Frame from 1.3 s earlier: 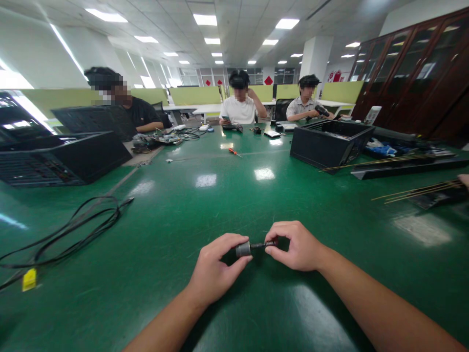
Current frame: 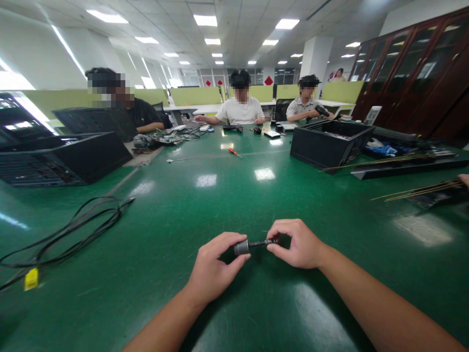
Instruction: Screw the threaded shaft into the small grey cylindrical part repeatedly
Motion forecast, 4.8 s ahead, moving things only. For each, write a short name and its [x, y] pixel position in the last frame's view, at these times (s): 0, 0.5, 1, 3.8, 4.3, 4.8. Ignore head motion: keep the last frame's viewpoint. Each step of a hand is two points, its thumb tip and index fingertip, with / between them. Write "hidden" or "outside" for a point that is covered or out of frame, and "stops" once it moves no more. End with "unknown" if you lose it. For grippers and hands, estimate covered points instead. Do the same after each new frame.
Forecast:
right hand: [270, 247]/[270, 246] [271, 246]/[271, 244] [272, 247]/[271, 244] [264, 283]/[250, 268] [264, 284]/[251, 269] [269, 272]/[253, 251]

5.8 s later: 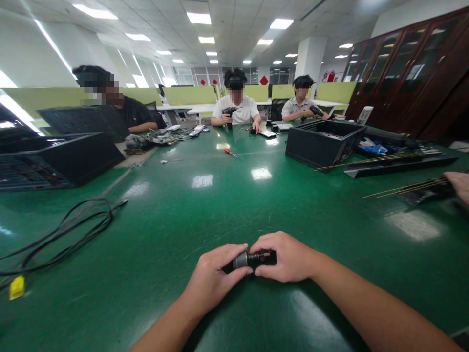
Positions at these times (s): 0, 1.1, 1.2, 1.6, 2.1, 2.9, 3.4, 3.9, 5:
right hand: [257, 275]/[251, 262] [253, 264]/[252, 262] [254, 263]/[251, 262] [255, 263]/[251, 261] [255, 262]/[252, 260] [256, 263]/[253, 261] [256, 263]/[254, 261] [256, 262]/[255, 260] [258, 258]/[256, 256]

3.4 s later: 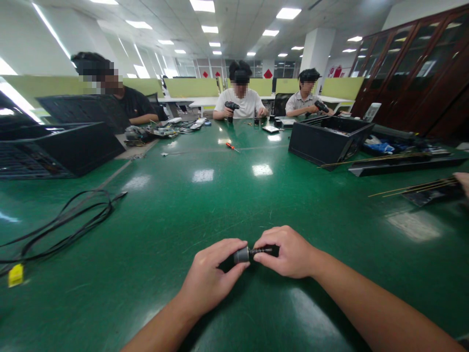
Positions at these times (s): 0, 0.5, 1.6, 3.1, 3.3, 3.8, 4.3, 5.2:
grey cylindrical part with shaft: [243, 255] hidden [241, 253] [238, 251] [238, 250] [237, 249] stops
small dark coil spring: [261, 250] [261, 249] [261, 247] [264, 244] [263, 243] [265, 242] [266, 241] [268, 240]
right hand: [256, 259]/[254, 257] [256, 258]/[255, 256] [258, 254]/[256, 252] [259, 250]/[257, 250] [259, 250]/[258, 249] [260, 248]/[258, 248] stops

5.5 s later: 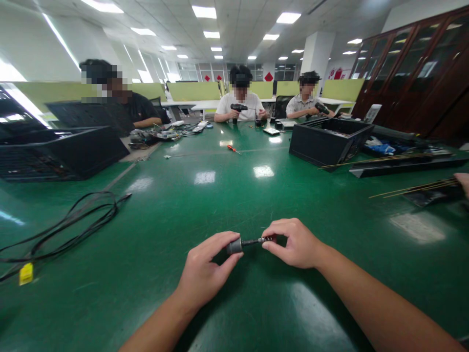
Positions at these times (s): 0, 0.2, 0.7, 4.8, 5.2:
grey cylindrical part with shaft: hidden hidden hidden [218, 275] [246, 249]
left hand: [237, 253]/[240, 238] [237, 253]/[240, 238] [238, 254]/[240, 239] [231, 277]/[239, 254] [250, 254]/[256, 240]
right hand: [264, 246]/[263, 244] [265, 245]/[263, 244] [266, 245]/[264, 245] [270, 261]/[260, 241] [272, 253]/[256, 234]

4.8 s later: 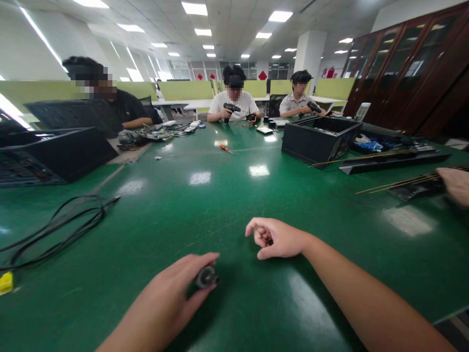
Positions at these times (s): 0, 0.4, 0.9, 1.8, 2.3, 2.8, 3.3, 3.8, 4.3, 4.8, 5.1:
grey cylindrical part with shaft: [207, 277] [236, 250] stops
left hand: [220, 278]/[228, 255] [240, 254]/[245, 240] [243, 255]/[244, 242] [240, 252]/[241, 240] stops
right hand: [260, 260]/[251, 241] [262, 253]/[247, 234] [251, 256]/[243, 241] [243, 250]/[243, 248] [247, 251]/[244, 249] stops

